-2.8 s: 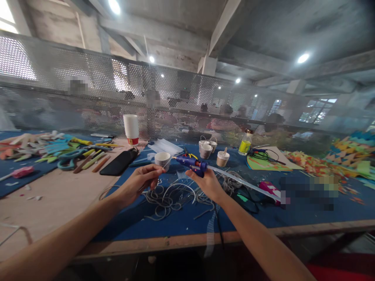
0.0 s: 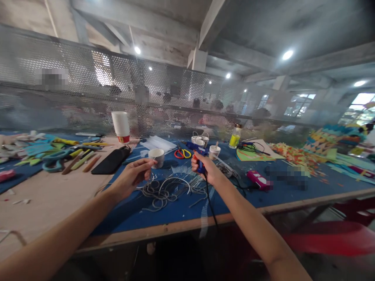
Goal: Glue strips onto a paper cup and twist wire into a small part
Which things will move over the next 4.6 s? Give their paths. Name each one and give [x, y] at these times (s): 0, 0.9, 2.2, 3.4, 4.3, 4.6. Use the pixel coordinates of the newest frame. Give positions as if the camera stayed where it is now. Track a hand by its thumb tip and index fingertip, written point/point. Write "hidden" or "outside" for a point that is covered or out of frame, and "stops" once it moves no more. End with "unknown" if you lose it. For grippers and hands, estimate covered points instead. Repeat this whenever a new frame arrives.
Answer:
blue hot glue gun: [199, 155] [182, 155] [179, 160] [175, 161] stops
thin grey wire strand: [155, 164] [154, 165] [155, 165] [161, 160] [165, 166] [166, 158]
left hand: [154, 163]/[156, 164] [153, 165]/[156, 165] [154, 165]/[157, 165] [159, 159]/[161, 159] [162, 162]/[163, 162] [163, 163]/[165, 160]
right hand: [196, 153]/[194, 158] [182, 151]/[191, 154] [179, 161]/[187, 162] [179, 153]/[176, 156] [168, 166]/[167, 167] [173, 156]/[172, 157]

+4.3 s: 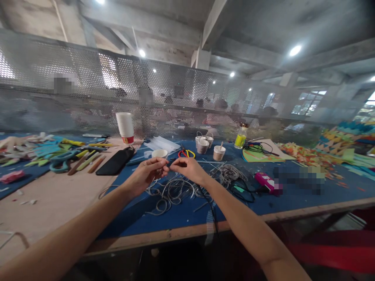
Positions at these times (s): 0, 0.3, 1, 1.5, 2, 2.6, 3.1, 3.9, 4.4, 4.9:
thin grey wire strand: [168, 167] [170, 159] [170, 164] stops
left hand: [165, 163]/[167, 163] [166, 164]/[168, 161] [170, 168]/[171, 168] [171, 167]/[171, 169] [168, 165]/[168, 166] [169, 169]/[168, 170] [169, 166]/[167, 168] stops
right hand: [171, 167]/[171, 168] [177, 157]/[176, 158] [172, 162]/[171, 163] [172, 162]/[171, 164] [170, 166]/[170, 167] [170, 165]/[172, 166] [176, 158]/[176, 158] stops

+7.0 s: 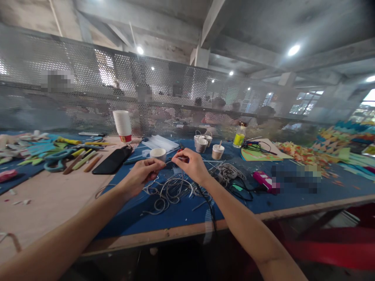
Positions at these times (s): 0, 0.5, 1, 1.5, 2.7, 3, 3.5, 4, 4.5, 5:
right hand: [174, 159]/[174, 160] [172, 161]/[173, 161] [172, 162]/[173, 162] [173, 160]/[173, 161] [173, 159]/[173, 160] [172, 161]/[172, 161] [172, 158]/[173, 161] [173, 160]/[175, 162] [172, 163]/[173, 165] [170, 166]/[171, 167]

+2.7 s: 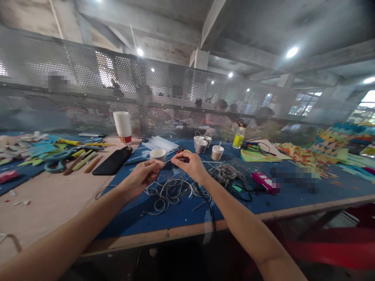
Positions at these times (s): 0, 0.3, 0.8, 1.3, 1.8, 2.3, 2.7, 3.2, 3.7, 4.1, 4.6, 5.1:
left hand: [165, 164]/[161, 169] [166, 164]/[162, 168] [165, 167]/[166, 166] [170, 168]/[167, 168] [170, 167]/[169, 170] [168, 169]/[166, 170] [168, 167]/[166, 169] [166, 166]/[165, 168] [168, 168]/[165, 170] [169, 168]/[167, 170] [168, 166]/[165, 168] [168, 167]/[165, 164]
right hand: [173, 160]/[172, 161] [172, 161]/[172, 162] [172, 159]/[173, 162] [173, 161]/[175, 163] [171, 164]/[173, 166] [170, 167]/[171, 168] [171, 162]/[171, 163] [170, 164]/[169, 165] [169, 168]/[170, 168] [171, 163]/[171, 164] stops

